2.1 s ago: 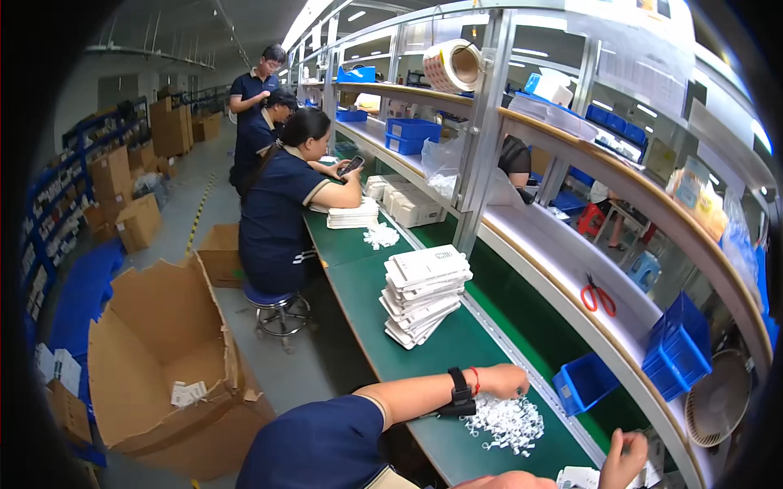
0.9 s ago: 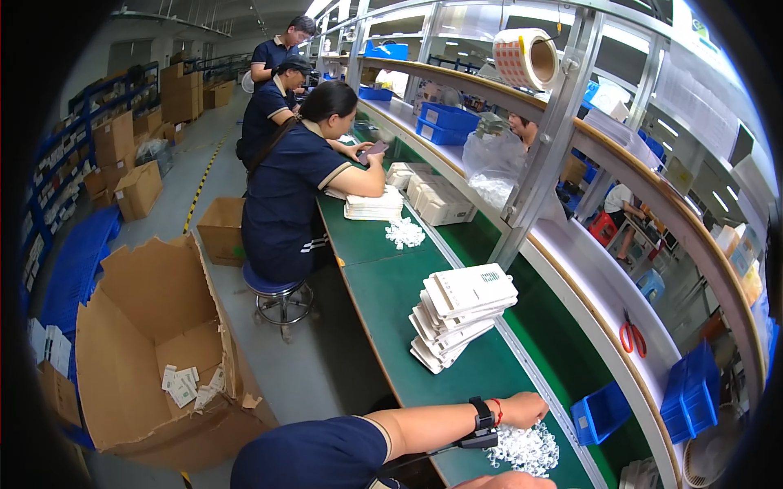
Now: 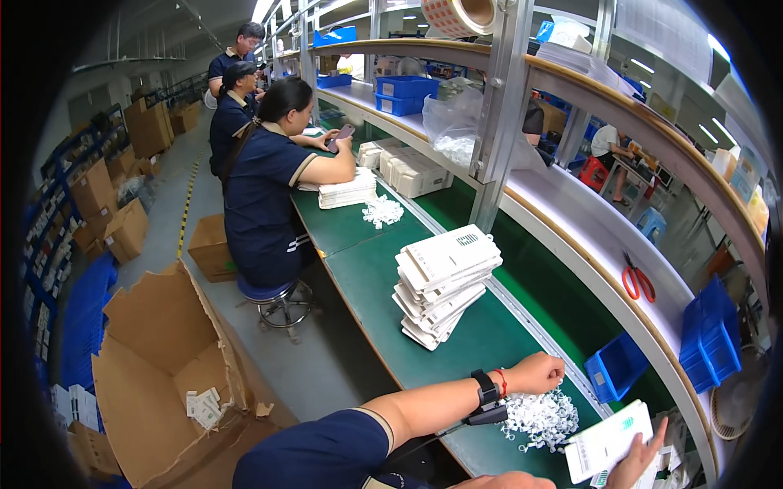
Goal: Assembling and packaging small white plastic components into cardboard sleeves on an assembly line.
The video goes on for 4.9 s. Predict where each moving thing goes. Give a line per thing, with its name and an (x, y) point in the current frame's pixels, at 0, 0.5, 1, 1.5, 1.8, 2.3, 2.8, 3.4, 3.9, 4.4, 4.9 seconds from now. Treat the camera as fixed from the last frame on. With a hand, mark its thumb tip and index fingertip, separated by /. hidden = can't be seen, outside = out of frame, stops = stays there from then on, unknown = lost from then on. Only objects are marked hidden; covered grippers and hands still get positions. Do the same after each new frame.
white printed cardboard sleeve: (608, 441) (544, 446) (538, 453) (537, 451) (540, 450) (534, 445) (526, 445) (535, 457) (526, 460) (523, 455) (528, 444)
small white plastic hang hook: (560, 374) (566, 414) (565, 422) (563, 424) (563, 424) (557, 415) hidden hidden (558, 425) hidden hidden
left hand: (555, 381)/(557, 380) (561, 413)/(565, 410) (560, 425)/(560, 421) (559, 430)/(558, 423) (560, 428)/(561, 423) (553, 417)/(552, 416) (550, 410)/(545, 410) (554, 419)/(550, 418) (555, 429)/(554, 426) (557, 438)/(568, 423) (555, 430)/(570, 403)
right hand: (639, 438)/(657, 422) (566, 427)/(568, 420) (563, 428)/(562, 428) (566, 430)/(564, 432) (566, 431)/(567, 430) (554, 430)/(558, 418) (549, 430)/(555, 415) (559, 428)/(556, 422) (556, 429)/(563, 426) (568, 432)/(572, 435) (571, 429)/(578, 430)

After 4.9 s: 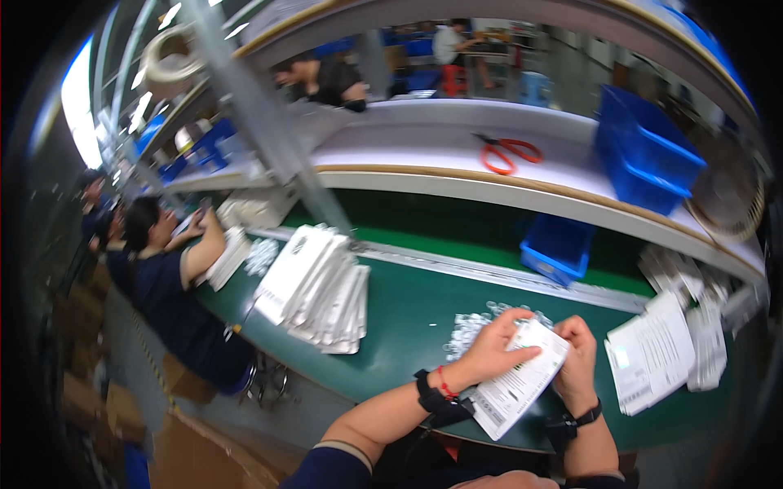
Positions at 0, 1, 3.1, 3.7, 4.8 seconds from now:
white printed cardboard sleeve: (519, 379) (522, 344) (539, 328) (534, 334) (567, 333)
left hand: (536, 353)/(535, 316) (504, 312)/(550, 298) (536, 316)/(545, 335) (533, 312)/(541, 333) (544, 349)/(530, 364)
right hand: (554, 340)/(561, 338) (547, 345)/(539, 355) (561, 338)/(546, 342) (555, 346)/(541, 347) (608, 316)/(586, 319)

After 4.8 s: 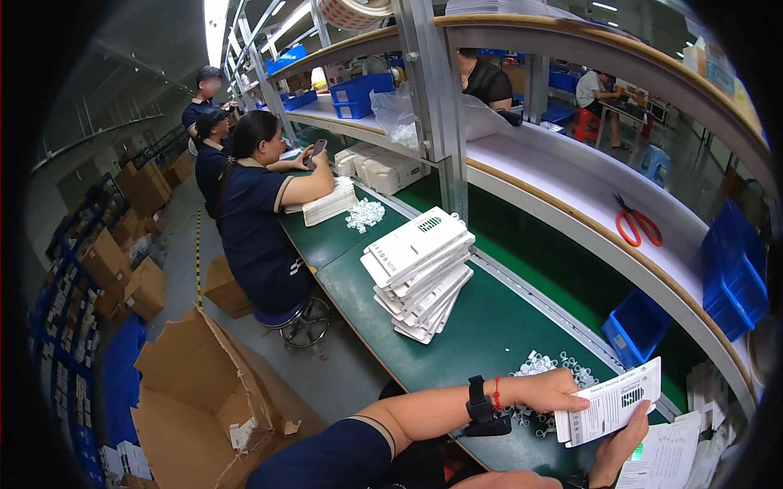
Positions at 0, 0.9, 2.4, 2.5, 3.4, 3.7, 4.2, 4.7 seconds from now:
white printed cardboard sleeve: (608, 402) (587, 380) (563, 381) (561, 383) (575, 394) (576, 385) (577, 384) (518, 301)
left hand: (586, 407)/(565, 417) (567, 370)/(588, 351) (567, 411)/(602, 369) (566, 411)/(603, 369) (567, 418)/(605, 365) (570, 411)/(603, 359) (579, 404)/(598, 351) (532, 339)/(521, 271)
right hand: (646, 401)/(627, 396) (616, 402)/(603, 391) (588, 409)/(602, 380) (587, 410)/(601, 382) (625, 404)/(620, 404) (617, 404)/(623, 390) (578, 406)/(625, 377) (598, 403)/(618, 382)

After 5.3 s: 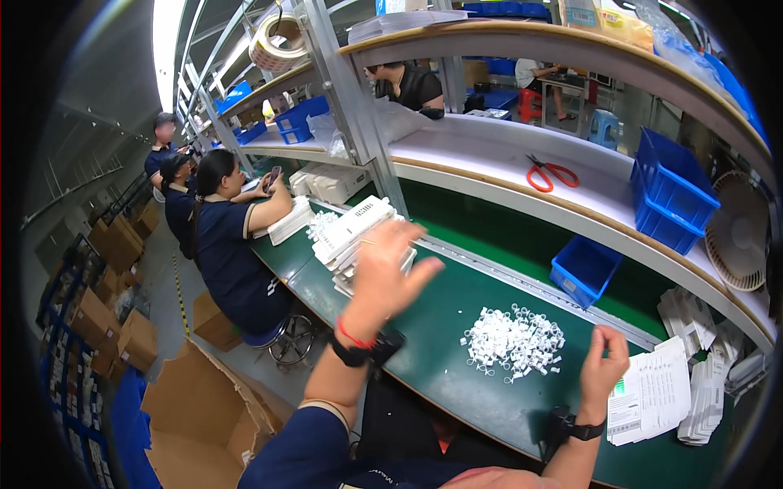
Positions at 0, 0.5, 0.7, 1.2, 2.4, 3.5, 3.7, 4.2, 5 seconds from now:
white printed cardboard sleeve: (648, 394) (648, 386) (647, 384) (635, 360) (573, 357) (538, 371) stops
small white plastic hang hook: hidden hidden hidden hidden (532, 300) (557, 342) stops
left hand: (433, 266)/(419, 234) (515, 320)/(517, 318) (517, 320)/(516, 322) (512, 320)/(513, 319) (522, 309)/(531, 303) (554, 351)/(554, 347) stops
right hand: (599, 336)/(601, 334) (613, 388)/(646, 360) (614, 379)/(641, 354) (608, 377)/(642, 352) (599, 343)/(598, 334) (558, 355)/(558, 348) stops

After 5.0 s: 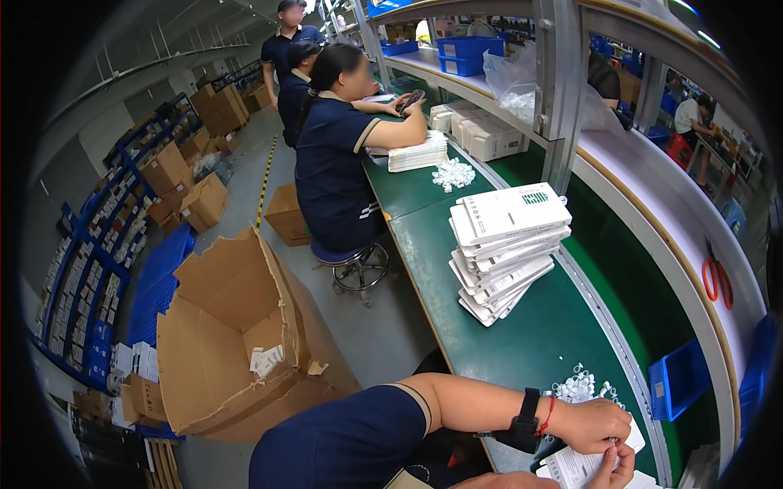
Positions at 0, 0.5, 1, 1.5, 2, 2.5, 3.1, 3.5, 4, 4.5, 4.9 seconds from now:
small white plastic hang hook: (615, 444) (616, 444) (616, 444) (615, 444) (616, 442) (617, 443) (617, 442) (613, 444) (613, 429) (608, 426) (607, 434)
left hand: (605, 448)/(610, 443) (606, 448)/(609, 443) (606, 448)/(608, 445) (608, 448)/(610, 444) (608, 447)/(611, 441) (607, 447)/(609, 440) (609, 446)/(612, 439) (604, 453)/(606, 441) (608, 433)/(609, 431) (604, 427)/(602, 425) (605, 428)/(602, 427)
right hand: (610, 450)/(616, 445) (610, 449)/(616, 445) (608, 450)/(617, 445) (610, 450)/(617, 446) (614, 448)/(618, 445) (614, 448)/(619, 447) (616, 448)/(619, 446) (611, 451)/(615, 446) (611, 448)/(646, 433) (592, 451)/(610, 433) (585, 455)/(607, 433)

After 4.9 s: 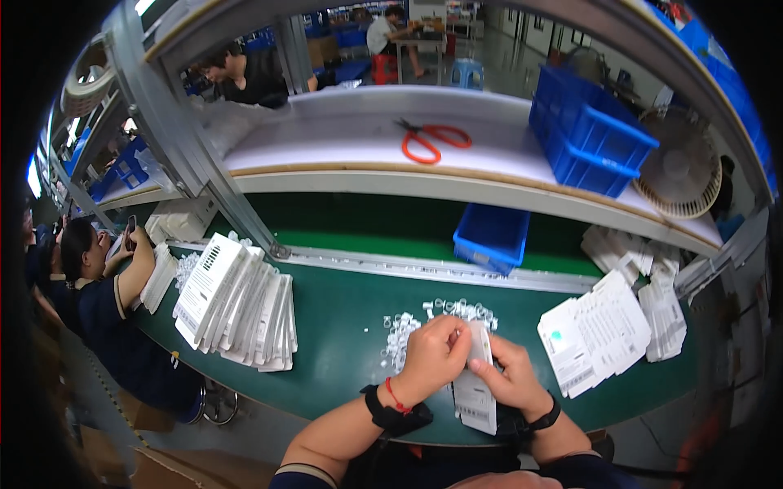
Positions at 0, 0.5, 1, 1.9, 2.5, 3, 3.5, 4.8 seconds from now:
white printed cardboard sleeve: (475, 378) (491, 386) (490, 393) (479, 360) (481, 328) (475, 339) (473, 345) (500, 322)
small white plastic hang hook: (476, 330) (485, 336) (494, 342) hidden hidden hidden hidden hidden
left hand: (466, 331)/(462, 332) (484, 346)/(481, 343) (489, 353)/(486, 341) (493, 335)/(486, 294) (468, 298)/(471, 273) (458, 352)/(504, 305) (470, 333)/(504, 314) (506, 331)/(505, 318)
right hand: (474, 365)/(471, 333) (493, 339)/(491, 336) (491, 346)/(502, 342) (513, 329)/(512, 325) (499, 342)/(488, 333) (495, 348)/(483, 342) (500, 355)/(492, 352) (542, 346)/(529, 325)

